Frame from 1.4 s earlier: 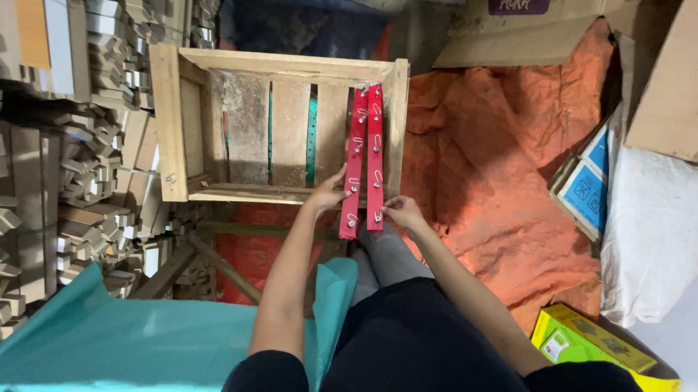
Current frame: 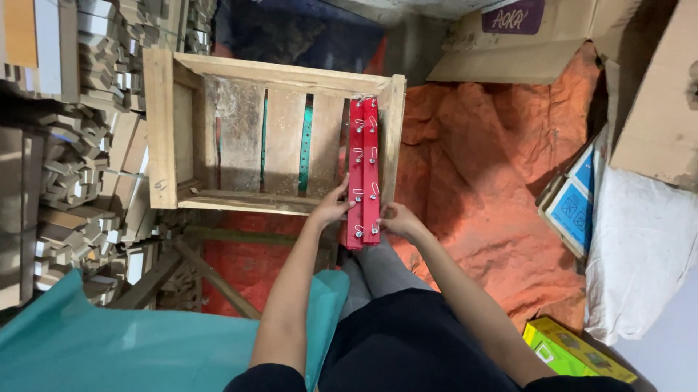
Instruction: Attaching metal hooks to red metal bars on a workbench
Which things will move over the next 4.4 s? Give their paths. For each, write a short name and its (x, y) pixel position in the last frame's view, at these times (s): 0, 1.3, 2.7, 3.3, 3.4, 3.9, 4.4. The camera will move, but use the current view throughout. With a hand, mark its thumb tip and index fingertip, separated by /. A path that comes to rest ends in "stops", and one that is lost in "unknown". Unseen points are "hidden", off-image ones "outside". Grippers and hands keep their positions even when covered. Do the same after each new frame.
left hand: (356, 199)/(346, 171) (200, 346)/(194, 329) outside outside outside outside outside
right hand: (375, 221)/(378, 216) (196, 308)/(179, 310) outside outside outside outside outside

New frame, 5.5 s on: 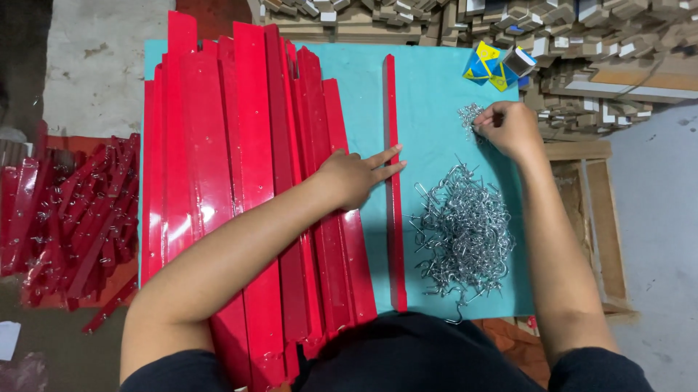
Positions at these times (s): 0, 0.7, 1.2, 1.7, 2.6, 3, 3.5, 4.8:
small metal screw eye: (474, 127) (441, 104) (392, 91) (392, 89) (392, 87) (393, 92) hidden (394, 97)
left hand: (362, 195)/(398, 166) (361, 193)/(399, 165) (361, 190)/(402, 166) (359, 187)/(403, 166) (361, 196)/(398, 166) (361, 196)/(398, 166) (347, 193)/(402, 166) (347, 196)/(404, 166)
right hand: (482, 130)/(476, 124) (449, 106)/(439, 96) (406, 88)/(394, 88) (398, 91)/(396, 91) (401, 96)/(394, 85) (394, 98)/(397, 91) (396, 93)/(395, 95) (395, 112)/(396, 87)

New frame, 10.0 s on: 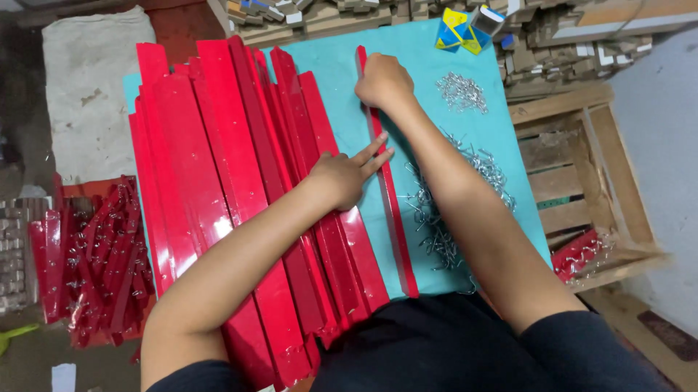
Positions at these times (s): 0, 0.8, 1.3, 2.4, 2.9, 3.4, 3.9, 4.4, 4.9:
long red bar: (384, 172) (384, 173) (384, 174) (373, 116) (371, 116) (372, 120) stops
small metal screw eye: hidden hidden hidden hidden (457, 89) (390, 186) (387, 185) stops
left hand: (347, 188)/(391, 152) (352, 193)/(391, 154) (358, 197)/(384, 154) (349, 198)/(383, 154) (345, 200)/(381, 153) (345, 203)/(381, 153) (334, 204)/(382, 153) stops
right hand: (372, 87)/(373, 84) (368, 86)/(368, 85) (367, 120)/(383, 116) (448, 106)/(450, 87) (459, 91)/(463, 89) (402, 189)/(395, 183) (392, 187)/(392, 182) (387, 187)/(392, 191) (387, 205)/(384, 184)

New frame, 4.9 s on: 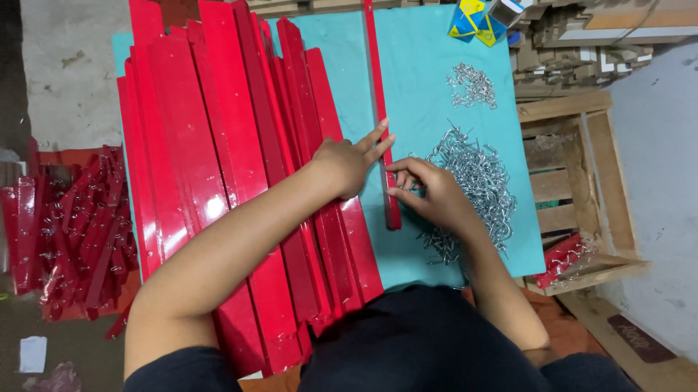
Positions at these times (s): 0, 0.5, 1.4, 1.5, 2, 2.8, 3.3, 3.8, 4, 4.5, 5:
right hand: (390, 193)/(389, 171) (387, 180)/(389, 176) (395, 178)/(396, 177) (393, 177)/(398, 176) (395, 181)/(393, 173) (388, 191)/(390, 173) (389, 178)/(399, 179) (396, 180)/(390, 173) (394, 180)/(396, 176) (385, 181)/(394, 181) (391, 177)/(397, 176)

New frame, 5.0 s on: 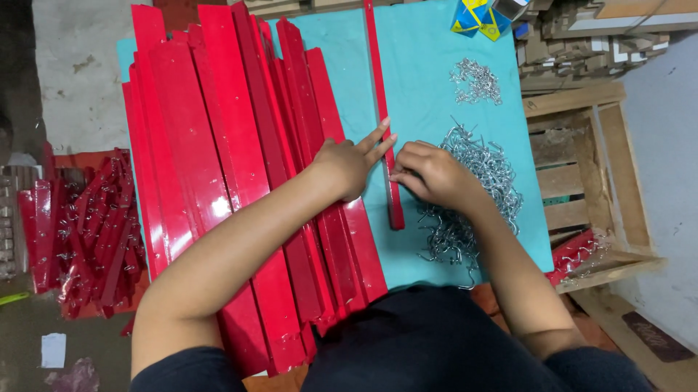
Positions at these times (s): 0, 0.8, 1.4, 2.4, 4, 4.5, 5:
long red bar: (381, 107) (381, 105) (383, 105) (367, 105) (368, 108) (408, 126) (378, 101)
small metal screw eye: (392, 175) hidden hidden hidden hidden hidden (388, 208)
left hand: (338, 190)/(389, 139) (339, 190)/(388, 140) (355, 189)/(390, 140) (363, 187)/(363, 148) (379, 172)/(392, 172) (428, 171)/(469, 159) outside
right hand: (393, 175)/(399, 174) (395, 175)/(398, 174) (393, 177)/(402, 182) (461, 131)/(460, 128) (476, 142)/(478, 118) (460, 177)/(456, 160) (421, 196)/(419, 185)

